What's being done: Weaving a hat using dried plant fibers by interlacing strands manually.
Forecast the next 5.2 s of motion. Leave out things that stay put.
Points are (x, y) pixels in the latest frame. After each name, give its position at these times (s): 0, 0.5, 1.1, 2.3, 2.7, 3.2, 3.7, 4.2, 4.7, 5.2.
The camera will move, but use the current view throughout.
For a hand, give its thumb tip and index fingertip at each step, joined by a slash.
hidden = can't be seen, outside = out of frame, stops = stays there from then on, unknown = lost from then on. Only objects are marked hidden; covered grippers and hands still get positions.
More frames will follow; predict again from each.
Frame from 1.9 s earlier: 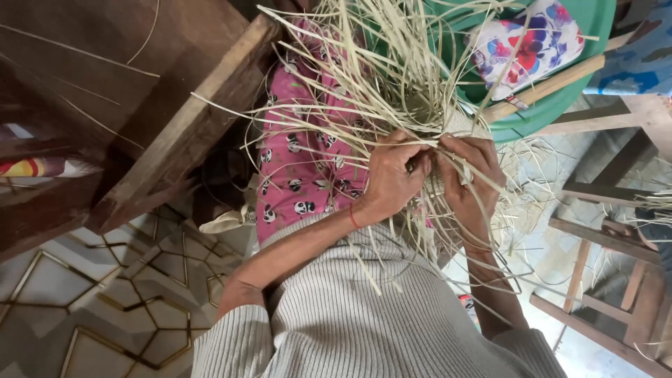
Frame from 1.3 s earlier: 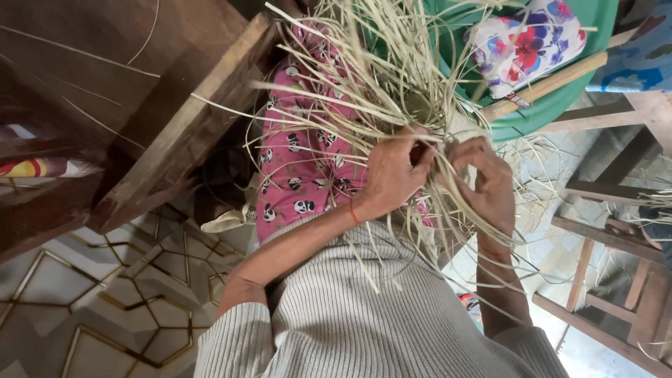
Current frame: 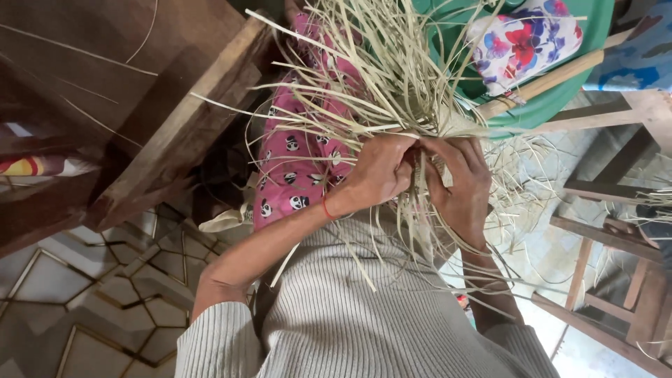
partly woven straw hat with loose strands: (441, 121) (442, 124) (446, 131) (448, 130) (444, 128) (443, 135) (443, 130) (444, 141) (438, 130) (439, 129)
left hand: (410, 170)/(408, 163) (421, 146)/(418, 142) (425, 160)/(423, 162) (443, 169)/(432, 171) (421, 168)/(421, 168) (422, 158)/(421, 153) (427, 165)/(428, 166) (438, 155)/(420, 164) (413, 163)/(415, 170) (406, 160)/(421, 160)
right hand: (423, 155)/(423, 138) (431, 161)/(428, 162) (440, 178)/(432, 181) (458, 155)/(447, 162) (438, 167)/(439, 159) (510, 180)/(482, 176) (415, 189)/(423, 181) (599, 293)/(531, 272) (434, 167)/(448, 154) (425, 168)/(425, 168)

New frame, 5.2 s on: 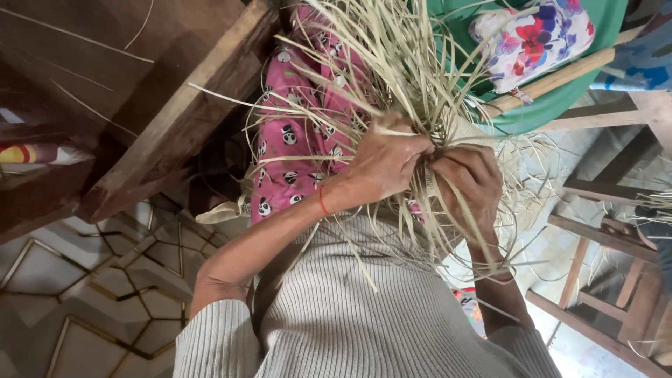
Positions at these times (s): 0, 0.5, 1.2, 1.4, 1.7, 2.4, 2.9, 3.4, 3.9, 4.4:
left hand: (409, 157)/(425, 157) (419, 177)/(435, 161) (426, 169)/(433, 158) (433, 168)/(435, 169) (440, 164)/(435, 165) (427, 155)/(433, 151) (440, 147)/(432, 159) (425, 161)/(414, 177) (413, 161)/(412, 168) (411, 159)/(429, 156)
right hand: (430, 166)/(430, 166) (441, 154)/(438, 157) (444, 156)/(445, 154) (444, 153)/(461, 144) (449, 168)/(452, 165) (436, 161)/(439, 145) (538, 209)/(502, 213) (456, 202)/(445, 183) (435, 169)/(433, 155) (430, 189)/(430, 163)

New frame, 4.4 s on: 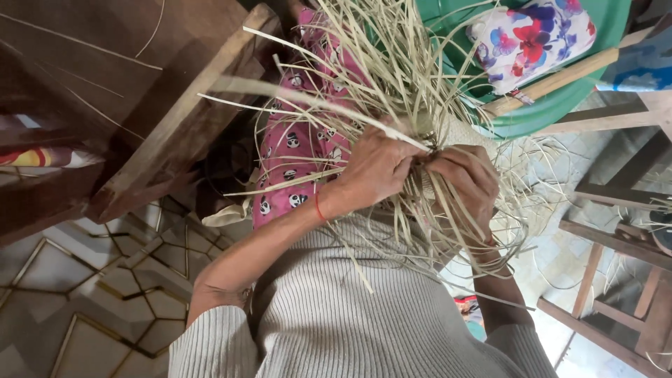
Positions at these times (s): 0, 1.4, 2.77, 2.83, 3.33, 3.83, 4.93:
left hand: (407, 158)/(424, 155) (434, 180)/(431, 170) (427, 158)/(428, 167) (430, 157)/(430, 167) (443, 162)/(425, 166) (446, 158)/(421, 164) (383, 166)/(400, 164)
right hand: (423, 187)/(424, 161) (440, 150)/(439, 150) (435, 196)/(438, 183) (447, 213)/(446, 199) outside/(636, 252) (490, 214)/(478, 186) (445, 164)/(443, 164)

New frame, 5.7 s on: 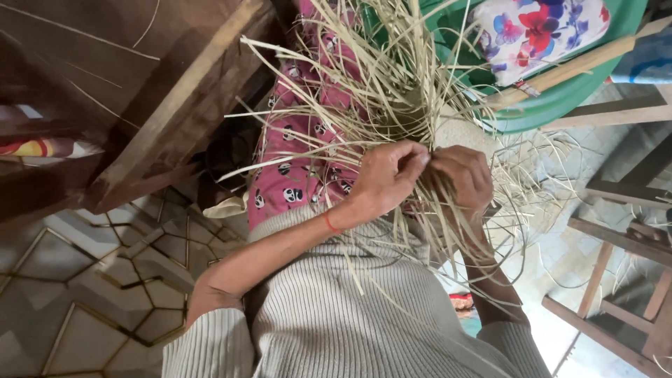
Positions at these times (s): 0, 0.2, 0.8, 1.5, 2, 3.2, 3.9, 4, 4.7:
partly woven straw hat with loose strands: (437, 130) (438, 128) (437, 122) (432, 112) (439, 121) (433, 117) (424, 108) (425, 112) (422, 120)
left hand: (421, 159)/(430, 160) (421, 164)/(427, 159) (416, 159)/(425, 164) (420, 174)/(423, 168) (437, 164)/(434, 161) (404, 151)/(402, 147) (404, 135)/(397, 139) (402, 133)/(396, 144) (396, 149)/(395, 141)
right hand: (431, 162)/(433, 162) (423, 169)/(428, 164) (435, 178)/(429, 156) (431, 151)/(436, 146) (428, 165)/(433, 160) (421, 173)/(421, 169) (411, 179)/(417, 177) (453, 206)/(442, 201) (415, 182)/(412, 176)

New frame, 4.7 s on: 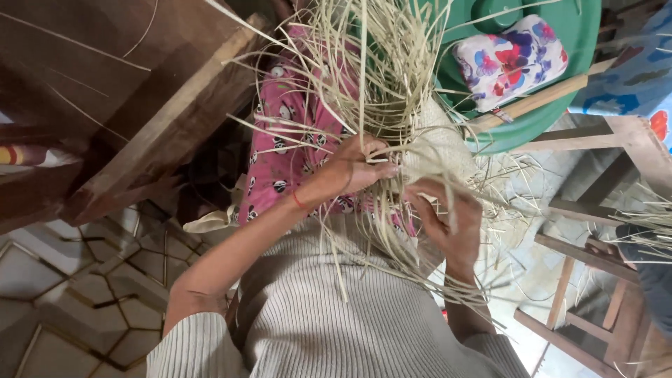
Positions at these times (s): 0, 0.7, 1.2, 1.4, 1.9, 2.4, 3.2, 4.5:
left hand: (396, 165)/(393, 157) (371, 188)/(376, 176) (386, 185)/(386, 181) (383, 180)/(388, 174) (388, 197)/(391, 181) (395, 169)/(400, 173) (393, 175)/(394, 168) (394, 160)/(393, 158)
right hand: (413, 196)/(411, 190) (386, 181)/(386, 179) (391, 191)/(393, 188) (400, 193)/(404, 194) (426, 185)/(418, 182) (398, 187)/(405, 183) (411, 192)/(404, 179) (548, 208)/(497, 213)

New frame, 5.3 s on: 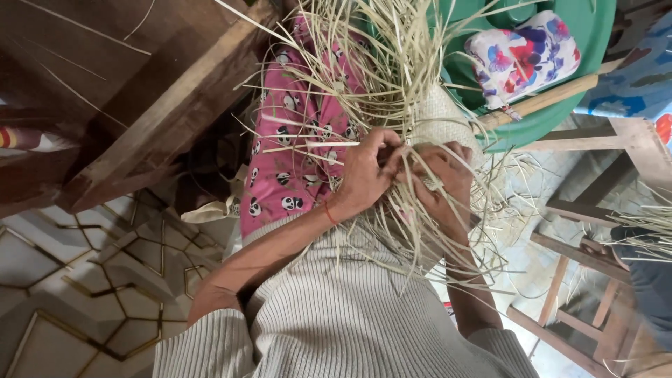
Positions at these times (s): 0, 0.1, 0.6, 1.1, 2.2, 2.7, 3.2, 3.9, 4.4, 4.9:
partly woven straw hat with loose strands: (422, 124) (421, 126) (423, 132) (419, 125) (426, 134) (426, 133) (427, 134) (430, 135) (424, 129) (431, 136)
left hand: (404, 152)/(404, 148) (401, 149)/(393, 149) (404, 165)/(397, 168) (384, 169)/(382, 167) (399, 167)/(405, 162) (402, 182)/(402, 177) (401, 162)/(409, 165) (412, 176)/(413, 171) (411, 175)/(410, 171) (411, 166)/(411, 168)
right hand: (405, 177)/(414, 172) (418, 190)/(422, 189) (424, 265)/(415, 259) (400, 162)/(395, 146) (410, 183)/(412, 185) (425, 171)/(421, 173) (411, 173)/(411, 173) (430, 168)/(421, 171) (419, 163)/(420, 162) (532, 242)/(487, 260)

